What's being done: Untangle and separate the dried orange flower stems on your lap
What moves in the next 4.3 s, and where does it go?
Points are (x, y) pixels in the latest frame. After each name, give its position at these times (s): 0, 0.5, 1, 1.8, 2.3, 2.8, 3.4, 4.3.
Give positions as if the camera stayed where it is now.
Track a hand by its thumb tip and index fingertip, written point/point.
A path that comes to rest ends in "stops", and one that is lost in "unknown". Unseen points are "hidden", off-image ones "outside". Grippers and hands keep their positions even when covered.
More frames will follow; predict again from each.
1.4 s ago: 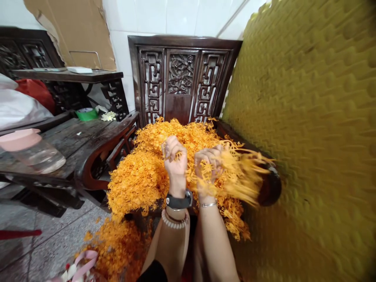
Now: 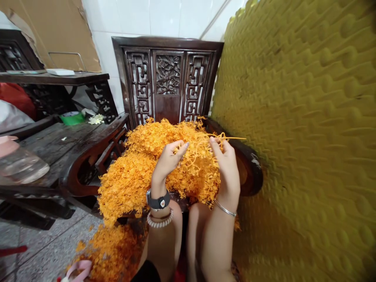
branching orange flower stem: (203, 153) (197, 150) (207, 149) (211, 146) (213, 147) (216, 143) (215, 149) (212, 146)
left hand: (190, 143)/(182, 154) (187, 137)/(183, 147) (194, 140)/(190, 150) (199, 139)/(196, 148) (187, 137)/(194, 139) (167, 135)/(170, 146) (190, 137)/(188, 136) (195, 138)/(193, 145)
right hand: (211, 138)/(209, 142) (223, 170)/(218, 172) (199, 145)/(201, 153) (200, 140)/(203, 148) (210, 132)/(200, 142) (213, 133)/(211, 144) (210, 133)/(208, 145) (207, 137)/(200, 149)

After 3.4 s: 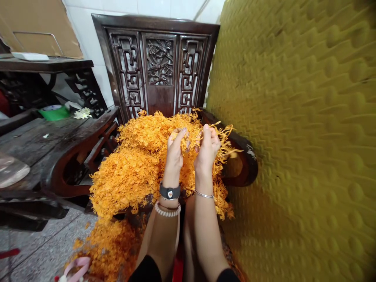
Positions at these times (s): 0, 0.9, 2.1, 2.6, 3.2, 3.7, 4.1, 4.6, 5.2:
branching orange flower stem: (211, 141) (209, 139) (195, 137) (197, 134) (206, 129) (208, 137) (211, 137) (208, 124) (186, 138)
left hand: (185, 129)/(183, 128) (191, 130)/(189, 138) (177, 125)/(177, 147) (176, 126)/(175, 146) (165, 126)/(168, 137) (193, 134)/(192, 136) (203, 143)/(195, 155) (199, 141)/(194, 144) (187, 132)/(188, 141)
right hand: (207, 125)/(204, 137) (203, 128)/(197, 142) (191, 133)/(196, 143) (201, 129)/(203, 143) (209, 124)/(205, 137) (216, 127)/(217, 123) (224, 127)/(231, 124) (226, 125)/(210, 120) (188, 135)/(190, 144)

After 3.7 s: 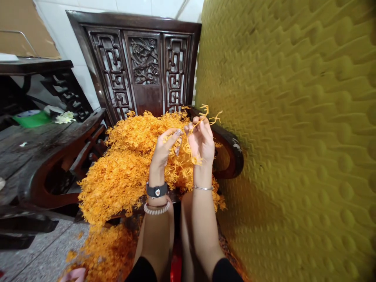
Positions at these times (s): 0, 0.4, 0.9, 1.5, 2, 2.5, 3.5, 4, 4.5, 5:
branching orange flower stem: (194, 133) (197, 133) (194, 120) (174, 135) (183, 146) (181, 141) (177, 133) (177, 131) (169, 128) (173, 130)
left hand: (180, 131)/(180, 134) (190, 139)/(184, 151) (186, 138)/(183, 141) (174, 129)/(176, 138) (179, 137)/(175, 143) unknown
right hand: (200, 122)/(201, 118) (209, 123)/(214, 119) (210, 120)/(195, 116) (176, 133)/(179, 141) (183, 132)/(186, 144) unknown

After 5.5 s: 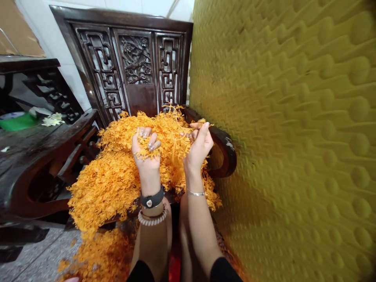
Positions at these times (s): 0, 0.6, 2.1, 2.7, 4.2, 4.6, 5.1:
branching orange flower stem: (187, 133) (174, 115) (184, 128) (176, 131) (215, 133) (238, 139) (202, 118)
handful of plucked orange flower sprigs: (147, 146) (148, 149) (167, 149) (164, 145) (154, 144) (139, 154) (151, 162)
left hand: (140, 127)/(142, 136) (148, 124)/(151, 122) (174, 132)/(172, 148) (166, 129)/(171, 143) (154, 131)/(162, 134) (124, 132)/(136, 144) (159, 134)/(163, 132)
right hand: (207, 124)/(192, 126) (200, 118)/(186, 113) (192, 123)/(186, 125) (183, 133)/(181, 127) (227, 132)/(240, 135) (271, 128)/(273, 131) (213, 122)/(210, 121)

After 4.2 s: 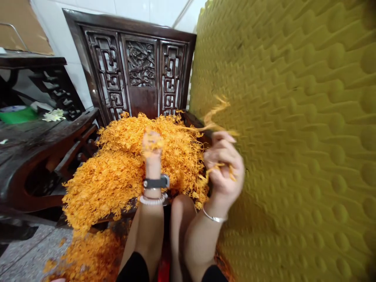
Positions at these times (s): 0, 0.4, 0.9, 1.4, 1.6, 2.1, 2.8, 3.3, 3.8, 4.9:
branching orange flower stem: (211, 137) (232, 143) (200, 122) (178, 125) (180, 124) (197, 116) (190, 110) (153, 131) (146, 147) (151, 133)
handful of plucked orange flower sprigs: (153, 144) (138, 153) (150, 161) (162, 157) (166, 156) (179, 152) (169, 170) (134, 193) (98, 174) hidden
left hand: (154, 132)/(161, 136) (126, 131)/(136, 143) (159, 135)/(163, 133) (178, 133)/(176, 132) (177, 135)/(175, 143) (187, 153)/(170, 165) (170, 170)/(164, 181) (132, 182)/(142, 187) (100, 167)/(106, 173) (113, 162)/(101, 145)
right hand: (222, 137)/(234, 140) (261, 135)/(262, 137) (209, 127)/(207, 126) (184, 126)/(181, 124) (188, 124)/(183, 124) (207, 123)/(202, 125) (201, 111)/(197, 113) (161, 123)/(157, 131) (146, 129)/(146, 139) (153, 125)/(151, 133)

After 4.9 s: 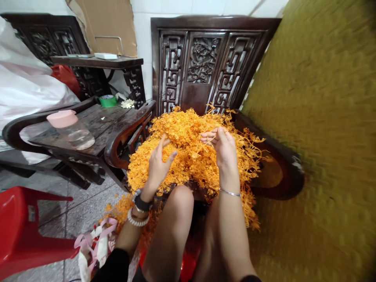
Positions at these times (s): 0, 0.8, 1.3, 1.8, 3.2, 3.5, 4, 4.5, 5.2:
branching orange flower stem: (214, 132) (293, 131) (319, 163) (271, 139) (203, 152) (224, 168) (243, 160) (241, 160) (265, 175)
left hand: (175, 150)/(167, 135) (201, 211)/(203, 226) (144, 149)/(142, 142) (266, 177)/(253, 167) (208, 136)/(221, 146) (220, 131)/(237, 142) (212, 130)/(236, 151) (247, 151)/(236, 156) (228, 134)/(237, 148)
right hand: (219, 125)/(214, 132) (303, 129)/(294, 138) (331, 145)/(339, 161) (305, 132)/(300, 147) (285, 152)/(296, 130) (254, 156)/(250, 139) (255, 155)/(246, 155) unknown

